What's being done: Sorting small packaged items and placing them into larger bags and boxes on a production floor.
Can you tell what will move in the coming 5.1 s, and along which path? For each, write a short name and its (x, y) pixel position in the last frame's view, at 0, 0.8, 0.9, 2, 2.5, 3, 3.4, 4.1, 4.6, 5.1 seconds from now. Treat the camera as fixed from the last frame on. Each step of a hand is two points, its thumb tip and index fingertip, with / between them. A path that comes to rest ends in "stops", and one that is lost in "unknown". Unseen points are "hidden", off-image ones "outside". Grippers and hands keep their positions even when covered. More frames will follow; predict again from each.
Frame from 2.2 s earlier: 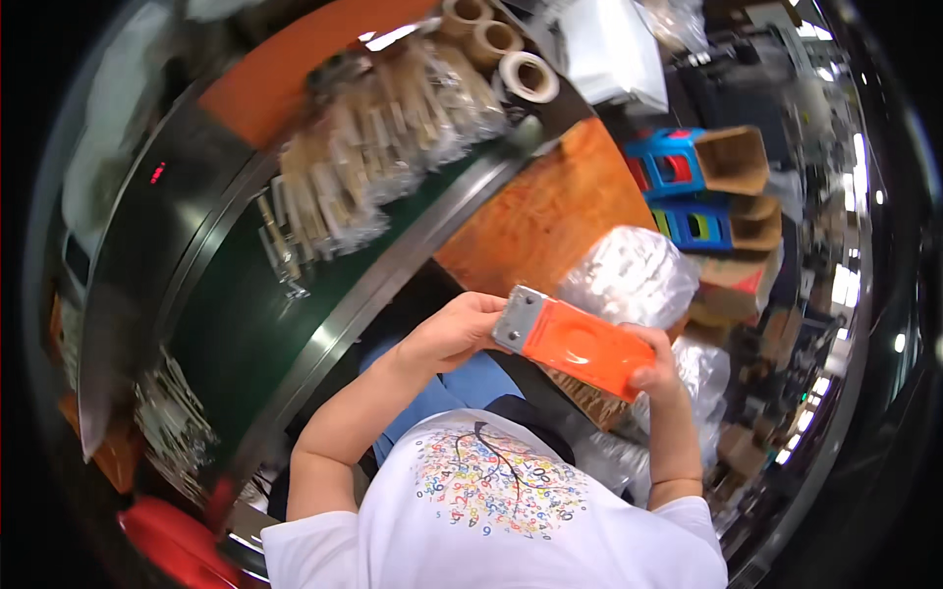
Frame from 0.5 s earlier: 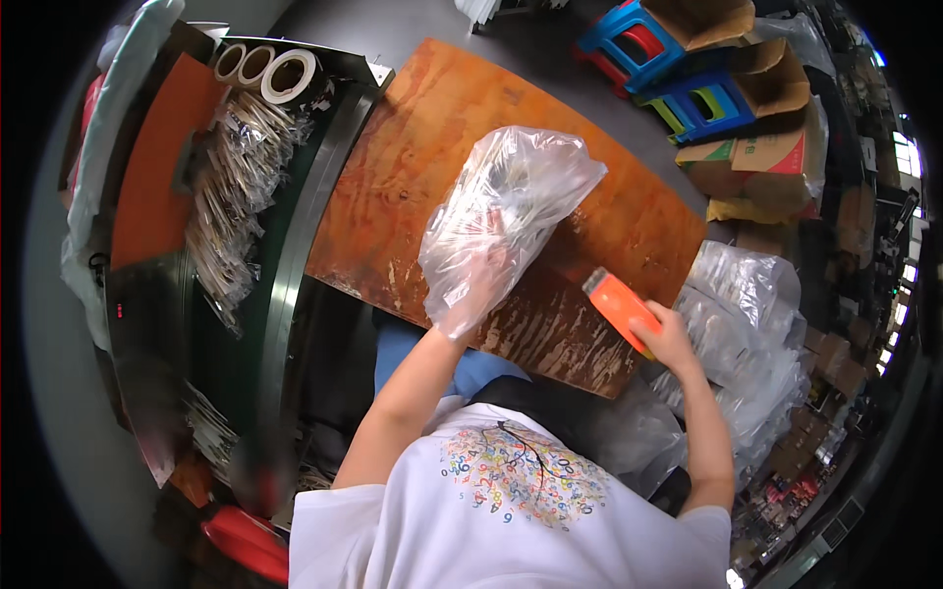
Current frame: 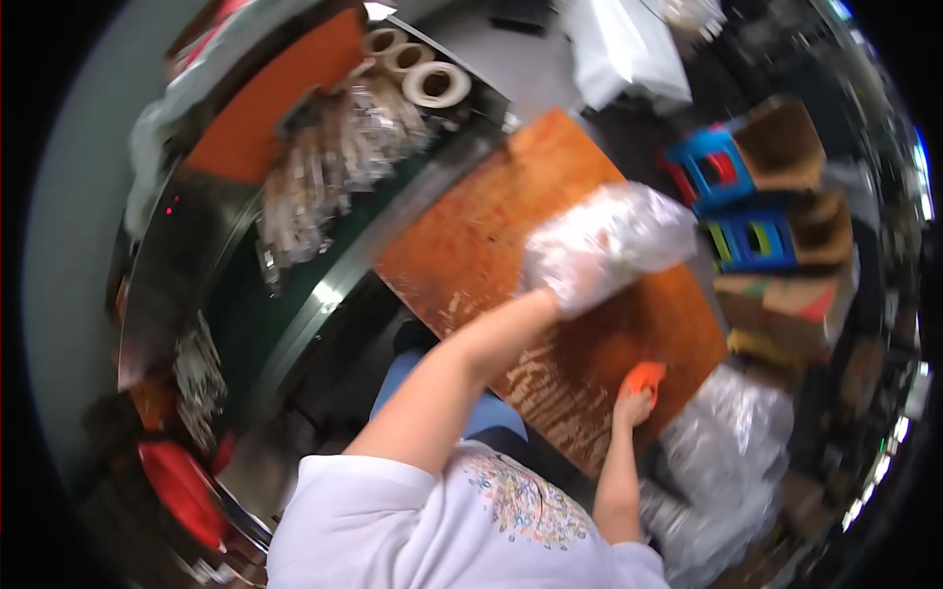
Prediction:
clear plastic bag of chopstick packets: (607, 243) (509, 229) stops
clear plastic bag of chopstick packets: hidden hidden hidden (191, 435) (432, 546) (408, 557) (411, 541) hidden hidden hidden
bundle of wrapped chopsticks: (302, 199) (302, 199) (302, 199) (302, 199) (302, 199) (302, 199) (302, 199) (302, 199) (305, 209) (287, 258)
left hand: (599, 260)/(597, 235) (252, 359)/(242, 354) (239, 376)/(230, 373) (240, 478)/(237, 478) (470, 557)/(477, 547) (463, 536)/(464, 526) (466, 504)/(473, 497) (308, 405)/(308, 404) (294, 228)/(287, 242) (281, 270)/(296, 273)
right hand: (621, 373)/(644, 382) (260, 14)/outside (261, 10)/(271, 6) (182, 288)/(192, 296) (395, 489)/(401, 477) (369, 499)/(378, 495) (404, 484)/(405, 476) (319, 190)/(333, 176) (317, 192)/(339, 174) (299, 235)/(313, 213)

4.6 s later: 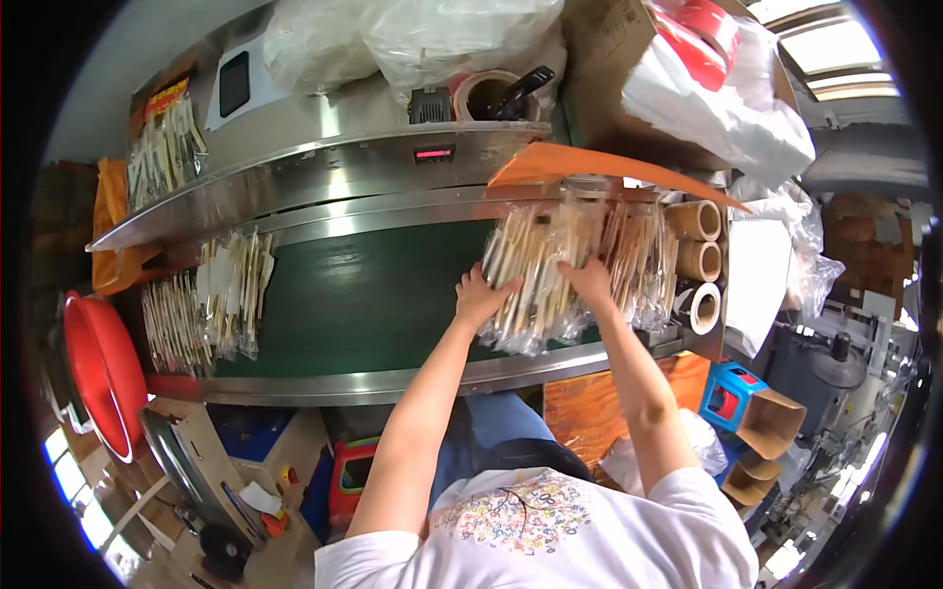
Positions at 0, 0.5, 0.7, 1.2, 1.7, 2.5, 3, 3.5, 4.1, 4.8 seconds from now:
bundle of wrapped chopsticks: (538, 277) (484, 308) (504, 310) (540, 271) (284, 539) (355, 541) hidden hidden hidden hidden
bundle of wrapped chopsticks: (641, 265) (641, 265) (641, 265) (641, 265) (641, 265) (641, 265) (641, 265) (627, 271) (485, 272) (403, 283)
single wrapped chopstick packet: hidden hidden hidden hidden hidden hidden hidden hidden (612, 255) (611, 227)
left hand: (512, 283)/(472, 266) (474, 320)/(459, 308) (490, 314)/(478, 298) (546, 296)/(504, 250) (334, 567)/(286, 576) (382, 541)/(382, 546) (329, 503)/(319, 502) (617, 263)/(577, 236) (487, 275)/(446, 250) (404, 284)/(364, 265)
right hand: (556, 268)/(576, 262) (507, 291)/(528, 273) (546, 274)/(530, 272) (562, 261)/(553, 252) (306, 513)/(295, 487) (363, 553)/(360, 538) (558, 326)/(576, 313) (650, 254)/(658, 272) (505, 264)/(533, 252) (614, 248)/(629, 240)

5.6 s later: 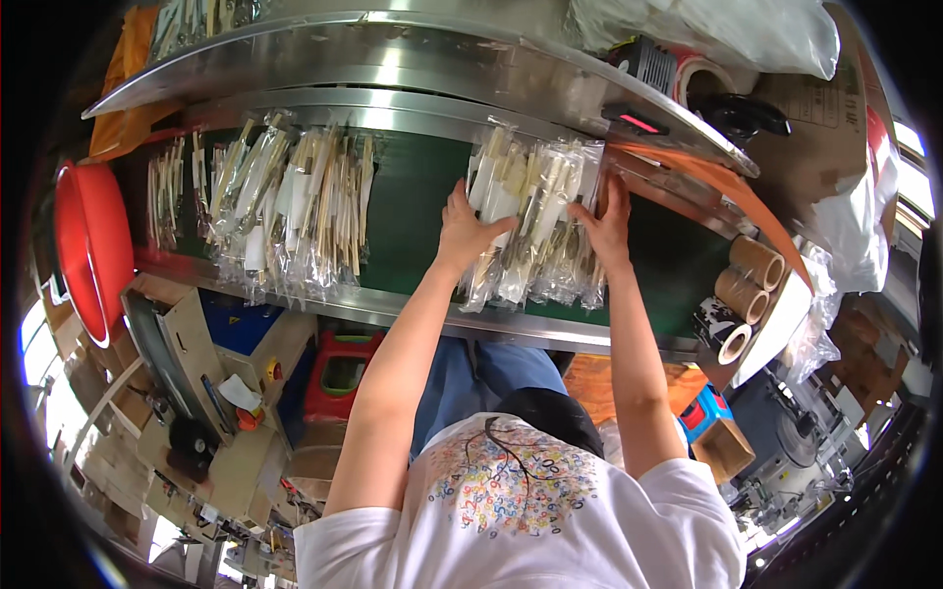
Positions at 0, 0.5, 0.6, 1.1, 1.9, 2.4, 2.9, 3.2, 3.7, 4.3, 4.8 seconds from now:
bundle of wrapped chopsticks: (535, 221) (538, 220) (537, 221) (528, 219) (561, 231) (545, 258) (420, 307) (276, 482) (339, 480) (339, 506) (331, 467)
few chopstick packets with white napkins: hidden hidden hidden (543, 261) (632, 371) stops
left hand: (517, 223)/(460, 178) (521, 227)/(468, 180) (517, 225)/(466, 179) (503, 219)/(466, 177) (533, 228)/(479, 180) (530, 244)/(512, 212) (450, 334)/(392, 254) (297, 471)/(284, 456) (342, 461)/(342, 442) (347, 474)/(349, 488) (371, 448)/(371, 449)
right hand: (570, 206)/(613, 173) (556, 187)/(576, 189) (559, 188)/(574, 193) (535, 273)/(547, 271) (628, 283)/(662, 281) (609, 244)/(577, 239) (484, 251)/(478, 225) (271, 435)/(263, 392) (358, 473)/(348, 450) (340, 473)/(340, 484) (319, 494)/(312, 490)

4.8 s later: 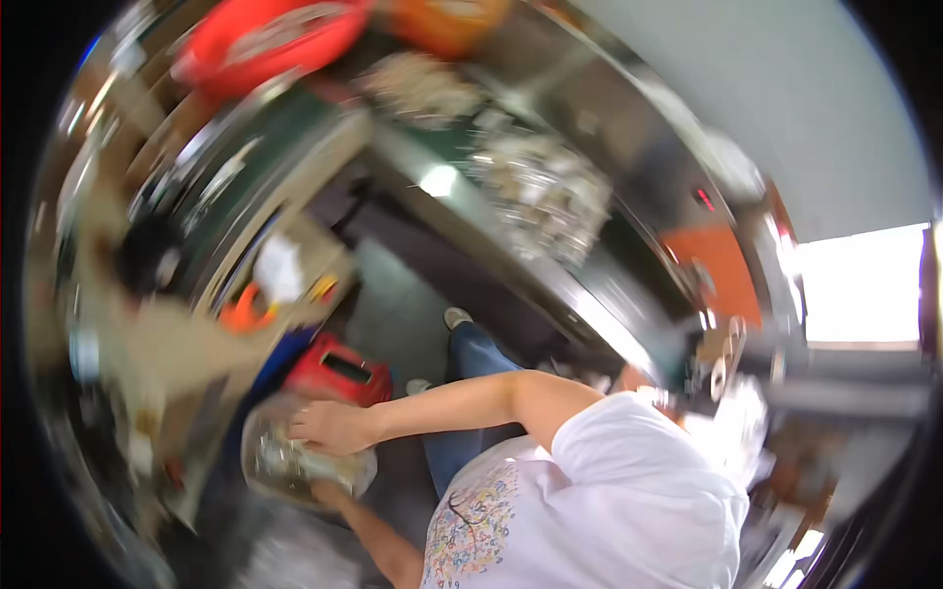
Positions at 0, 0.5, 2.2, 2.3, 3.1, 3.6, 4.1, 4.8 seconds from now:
clear plastic bag of chopstick packets: (302, 449) (302, 449) (302, 449) (302, 449) (305, 438) (303, 476) (306, 471) (600, 540)
bundle of wrapped chopsticks: (302, 454) hidden hidden hidden (312, 481) (312, 481) (306, 481) hidden
few chopstick packets with white napkins: (640, 403) (640, 403) (403, 63) (368, 91) hidden hidden hidden hidden
left hand: (316, 489)/(312, 491) (404, 284)/(392, 275) (361, 304)/(341, 311) (360, 331)/(344, 341) (349, 461)/(359, 452) (361, 500)/(364, 499) (310, 482)/(311, 488) (599, 541)/(602, 538)
right hand: (309, 453)/(296, 445) (639, 409)/(636, 449) (427, 90)/(420, 78) (405, 114)/(395, 103) (308, 449)/(293, 462) (315, 456)/(308, 474) (293, 433)/(291, 438) (559, 566)/(554, 567)

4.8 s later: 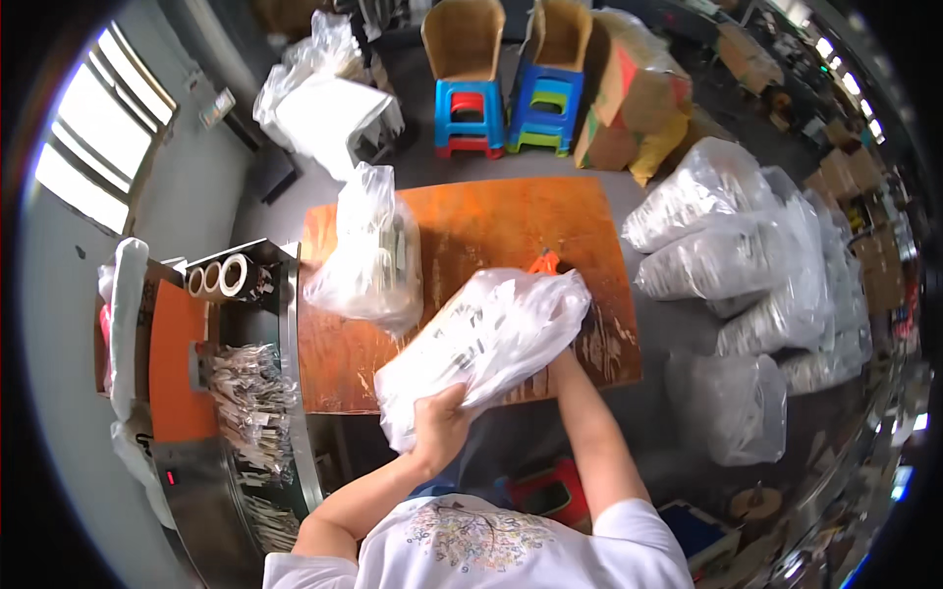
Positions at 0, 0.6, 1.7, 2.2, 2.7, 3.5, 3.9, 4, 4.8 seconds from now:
orange tape dispenser: (545, 265) (522, 193) (631, 346) (597, 334) stops
clear plastic bag of chopstick packets: (479, 342) (518, 296) (496, 277) (487, 311) (684, 406) (752, 429) (765, 419) (765, 419) hidden
large clear plastic sack: (729, 405) (729, 405) (729, 405) (729, 405) (729, 405) (729, 405) (726, 410) (726, 412) (743, 386)
left hand: (473, 400)/(464, 402) (531, 297)/(541, 296) (496, 285)/(467, 274) (454, 303)/(469, 314) (638, 392)/(629, 398) (743, 416)/(743, 393) (742, 449)/(748, 419) (752, 446)/(755, 416) (321, 254)/(294, 262)
right hand: (557, 294)/(564, 288) (521, 180)/(526, 189) (605, 360)/(624, 353) (561, 285)/(562, 283) (711, 358)/(690, 353) (766, 466)/(775, 468) (763, 443)/(760, 444) (766, 445)/(763, 448) (518, 299)/(511, 296)

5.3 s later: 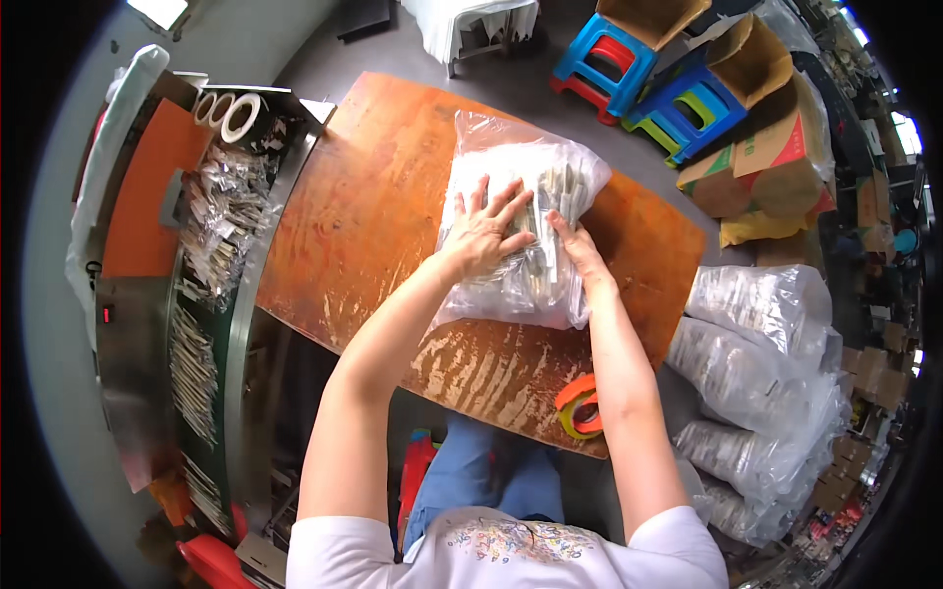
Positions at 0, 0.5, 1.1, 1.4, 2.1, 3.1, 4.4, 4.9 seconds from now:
clear plastic bag of chopstick packets: (519, 224) (555, 360) (668, 433) (659, 571) (675, 523) (679, 526) hidden hidden
large clear plastic sack: (674, 499) (674, 499) (674, 499) (674, 499) (680, 523) (667, 524) hidden hidden
large empty translucent plastic bag: hidden hidden hidden hidden hidden hidden (790, 423) (835, 367)
left hand: (529, 238)/(527, 194) (473, 305)/(474, 269) (628, 429)/(616, 408) (666, 525)/(654, 504) (666, 516)/(656, 520) (661, 485)/(652, 478) (689, 520)/(682, 514) (634, 501)/(628, 493)
right hand: (554, 216)/(552, 213) (565, 335)/(583, 297) (681, 486)/(687, 457) outside/(662, 587) (685, 501)/(694, 506) (679, 547)/(687, 552) (789, 453)/(792, 451) (823, 343)/(826, 326)

